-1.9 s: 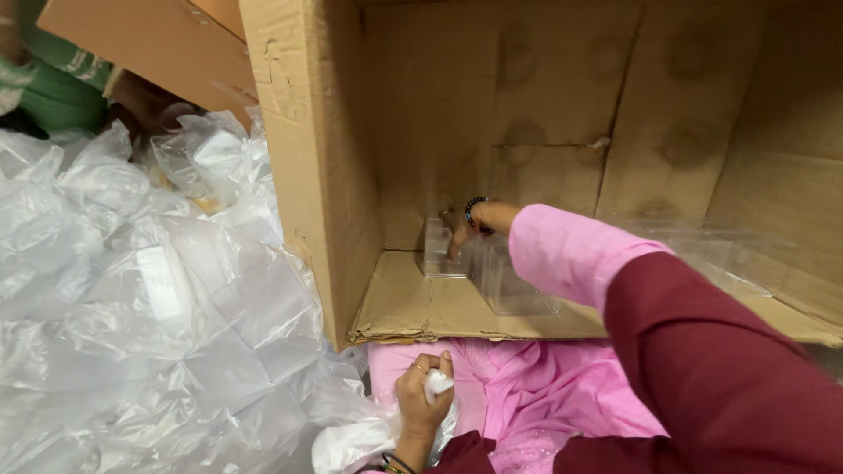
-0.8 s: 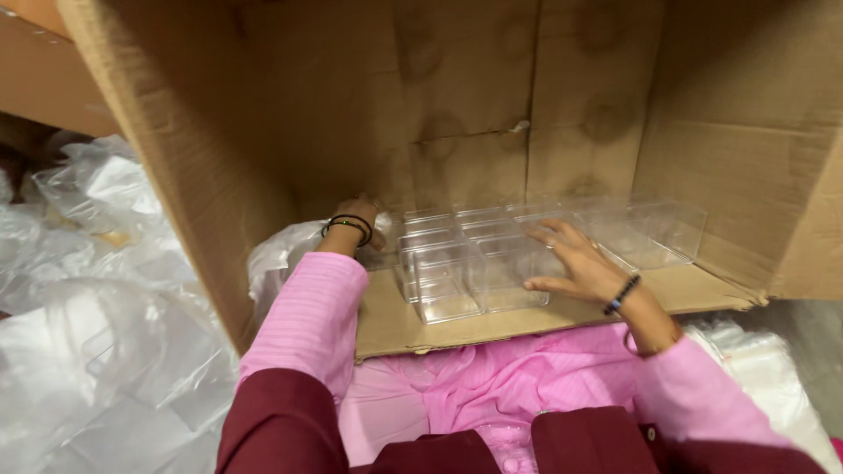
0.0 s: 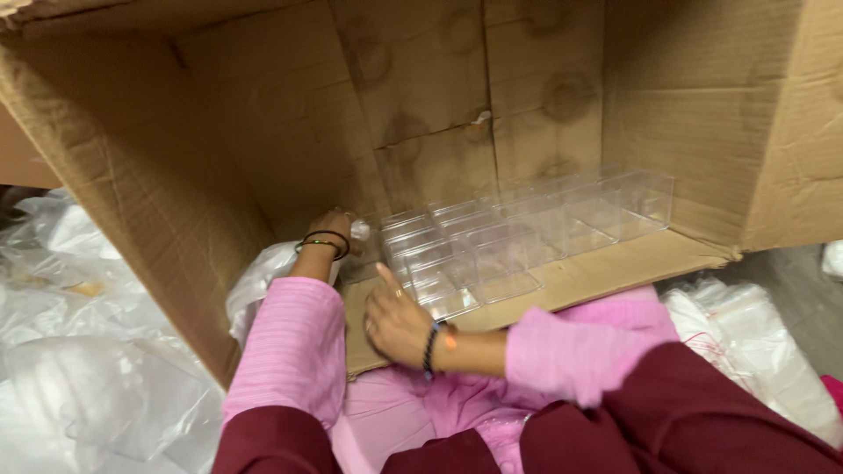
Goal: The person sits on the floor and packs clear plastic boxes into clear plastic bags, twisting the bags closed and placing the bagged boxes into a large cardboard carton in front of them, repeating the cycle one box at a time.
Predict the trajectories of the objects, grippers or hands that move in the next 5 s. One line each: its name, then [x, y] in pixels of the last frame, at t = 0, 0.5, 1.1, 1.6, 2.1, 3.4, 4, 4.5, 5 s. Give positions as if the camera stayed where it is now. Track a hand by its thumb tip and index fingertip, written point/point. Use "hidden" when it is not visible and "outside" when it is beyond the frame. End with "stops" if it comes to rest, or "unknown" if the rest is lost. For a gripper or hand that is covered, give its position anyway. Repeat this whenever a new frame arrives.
bunch of folded plastic bags: [267, 276] [261, 292] [258, 296] [254, 282] [402, 390] [387, 370] [388, 368] [382, 350] [390, 371]
clear plastic box: [358, 250] [356, 252] [359, 254] [362, 252] [470, 302] [427, 284] [428, 284] [428, 269] [428, 269]
clear plastic box: [537, 230] [537, 230] [537, 230] [537, 230] [537, 230] [584, 211] [591, 190] [429, 296] [435, 297]
left hand: [360, 254]/[356, 221] [367, 252]/[348, 220] [365, 255]/[351, 228] [361, 266]/[352, 228] [434, 348]/[402, 291] [422, 302]/[390, 310] [426, 298]/[393, 298] [365, 265]/[385, 274] [404, 306]/[391, 283]
right hand: [380, 329]/[382, 318] [477, 354]/[471, 334] [484, 351]/[478, 329] [482, 351]/[476, 333] [473, 360]/[494, 263] [580, 231]/[579, 188] [611, 209]/[607, 157] [453, 305]/[471, 277] [568, 192]/[572, 184]

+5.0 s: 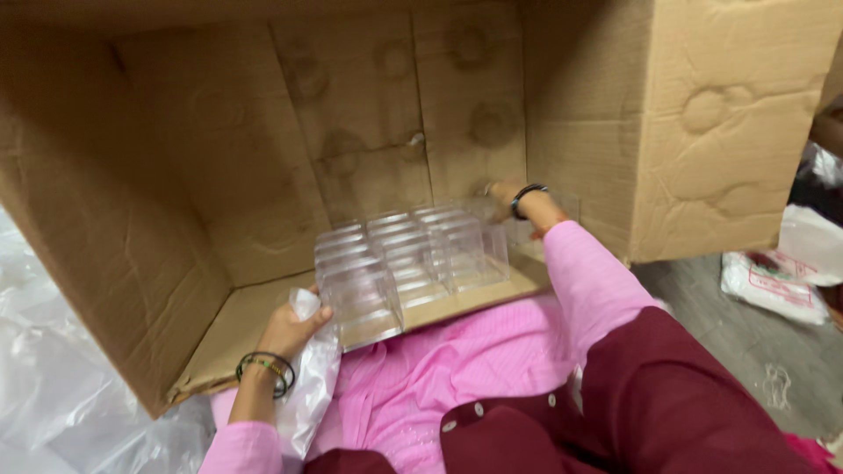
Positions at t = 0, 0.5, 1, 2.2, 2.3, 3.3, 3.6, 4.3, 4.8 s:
bunch of folded plastic bags: [312, 375] [311, 386] [312, 384] [308, 385] [308, 385] [308, 399] [352, 443] [363, 413] [356, 435]
clear plastic box: [507, 221] [497, 223] [497, 203] [430, 283] stops
clear plastic box: hidden hidden hidden [490, 223] [490, 222] [489, 269] [496, 278] stops
clear plastic bag: hidden hidden hidden hidden hidden hidden [363, 365] [385, 342] [378, 366]
left hand: [330, 310]/[323, 290] [331, 321]/[321, 297] [332, 318]/[323, 294] [325, 331]/[311, 306] [323, 331]/[311, 306] [300, 301]/[292, 288] [312, 335]/[326, 299] [366, 302]/[365, 311] [359, 331]/[359, 357]
right hand: [495, 212]/[500, 205] [479, 212]/[474, 207] [509, 210]/[506, 186] [474, 226]/[462, 195] [476, 225]/[462, 194] [502, 253]/[524, 224] [368, 339]/[364, 312] [401, 298]/[397, 309] [400, 324]/[395, 331]

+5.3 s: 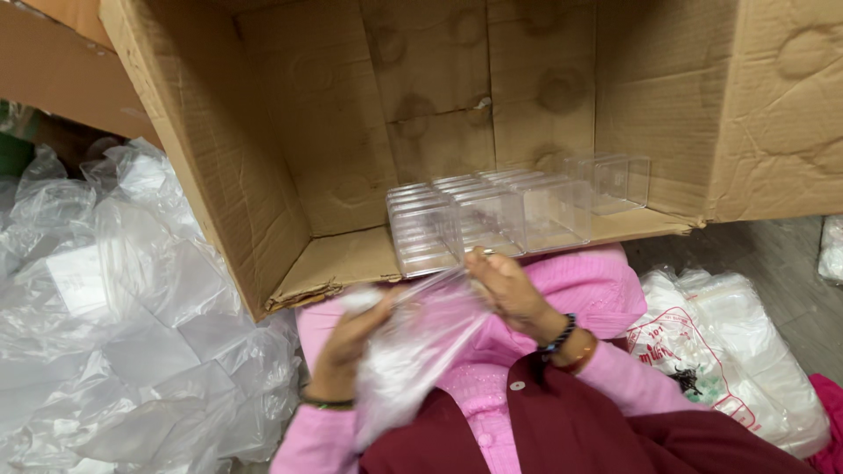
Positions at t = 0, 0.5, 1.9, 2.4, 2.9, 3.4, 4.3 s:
bunch of folded plastic bags: [389, 375] [403, 343] [177, 387] outside outside [279, 464] [250, 327]
clear plastic box: [427, 237] [423, 239] [91, 280] hidden hidden hidden hidden
clear plastic bag: [432, 316] [378, 246] [93, 266] hidden hidden hidden hidden
heap of bagged plastic boxes: [125, 323] [125, 323] [125, 323] [125, 323] [125, 323] [125, 323] [10, 354]
left hand: [385, 303]/[398, 305] [387, 232]/[404, 227] [67, 295]/[48, 319] [269, 408]/[262, 426] [292, 436]/[311, 447] [188, 415]/[227, 390] [115, 303]/[142, 291]
right hand: [474, 255]/[476, 274] [450, 214]/[455, 211] [420, 275]/[417, 274] outside [294, 323]/[318, 328] [263, 307]/[274, 326] [201, 231]/[163, 256]

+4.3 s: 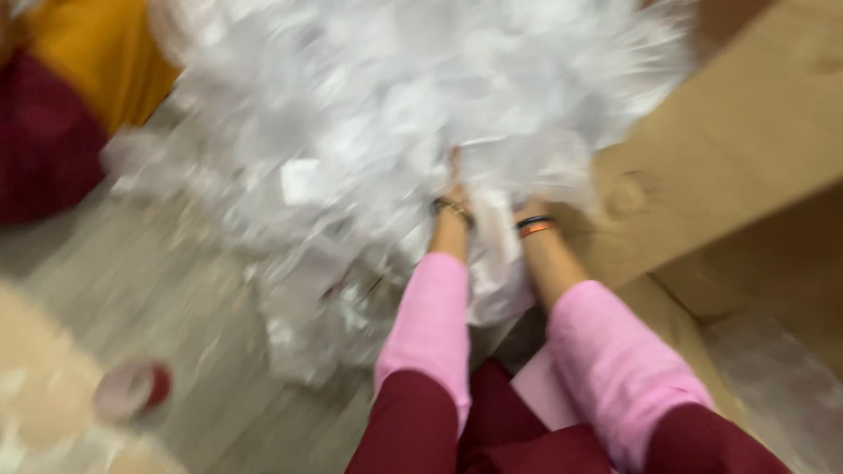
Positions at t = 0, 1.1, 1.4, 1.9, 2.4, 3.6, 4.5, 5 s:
bunch of folded plastic bags: [494, 257] [320, 308] [489, 187] [304, 322] [296, 341] [248, 366] [426, 365] [487, 420]
heap of bagged plastic boxes: [395, 112] [402, 167] stops
red tape roll: [314, 286] [314, 286] [314, 286] [314, 286] [253, 289] [89, 391] [94, 403] [94, 403]
clear box in a plastic bag: [310, 336] [310, 336] [310, 336] [310, 336] [310, 336] [310, 336] [483, 308] [588, 351]
left hand: [455, 134]/[469, 140] [311, 244]/[263, 229] [460, 38]/[442, 72] [286, 260]/[269, 260] [251, 302]/[234, 316] [198, 355]/[173, 386] [431, 332]/[396, 334] [524, 348]/[520, 302]
right hand: [567, 156]/[514, 136] [534, 228]/[534, 226] [494, 316]/[506, 288] [479, 321]/[479, 311] [493, 318]/[491, 312] [498, 319]/[498, 311] [487, 320]/[510, 269] [603, 392]/[640, 324]

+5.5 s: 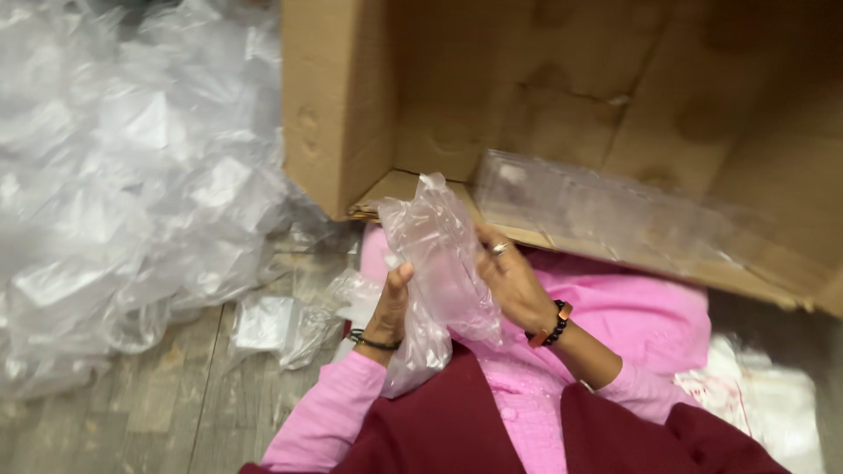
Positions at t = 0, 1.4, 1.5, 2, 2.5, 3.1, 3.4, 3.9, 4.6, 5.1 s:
bunch of folded plastic bags: [419, 342] [413, 349] [420, 345] [419, 337] [280, 170] [236, 371] [287, 376] [341, 363] [283, 373] [318, 379]
clear box in a plastic bag: [444, 263] [474, 287] [476, 282] [424, 232] [228, 84] hidden hidden hidden hidden hidden
clear plastic bag: [283, 329] [283, 329] [283, 329] [283, 329] [283, 329] [283, 329] [301, 320] [290, 297] [320, 287] [330, 287]
left hand: [411, 268]/[437, 245] [450, 274]/[455, 253] [458, 286]/[453, 242] [419, 257]/[407, 249] [186, 43]/[198, 80] [236, 329]/[208, 347] [284, 318]/[270, 341] [337, 309]/[332, 323] [339, 303]/[298, 277] [311, 322]/[299, 341]
right hand: [471, 264]/[475, 226] [484, 341]/[483, 249] [484, 333]/[489, 247] [426, 281]/[443, 202] [450, 274]/[466, 223] [360, 292]/[357, 280] [301, 308]/[324, 280] [299, 287]/[307, 282] [325, 294]/[321, 277] [322, 264]/[353, 239]

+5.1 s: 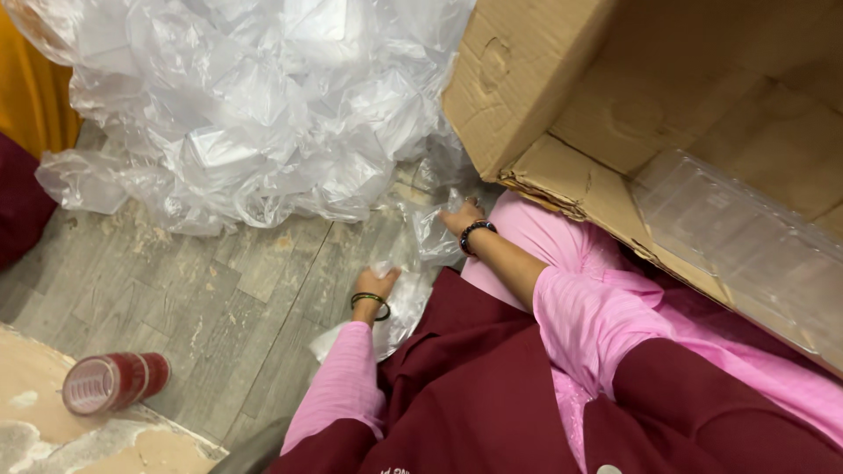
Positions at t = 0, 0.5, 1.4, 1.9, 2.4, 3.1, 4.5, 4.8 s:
bunch of folded plastic bags: [393, 313] [379, 300] [510, 260] [566, 352] [555, 343] [588, 319] [345, 91] [346, 98]
clear plastic box: [825, 318] [825, 318] [825, 318] [825, 318] [825, 318] [739, 291] outside hidden
clear plastic bag: [432, 234] [404, 233] [494, 218] [679, 349] [659, 359] [738, 312] outside hidden
left hand: [403, 260]/[385, 272] [368, 228]/[379, 235] [517, 184]/[510, 178] [659, 274]/[630, 273] [630, 291]/[625, 299] [699, 233]/[703, 226] outside outside
right hand: [433, 210]/[470, 194] [427, 218]/[428, 207] [532, 290]/[570, 214] [722, 302]/[714, 292] [715, 313]/[696, 327] [823, 307]/[809, 316] [635, 301]/[632, 297] [635, 291]/[634, 284]

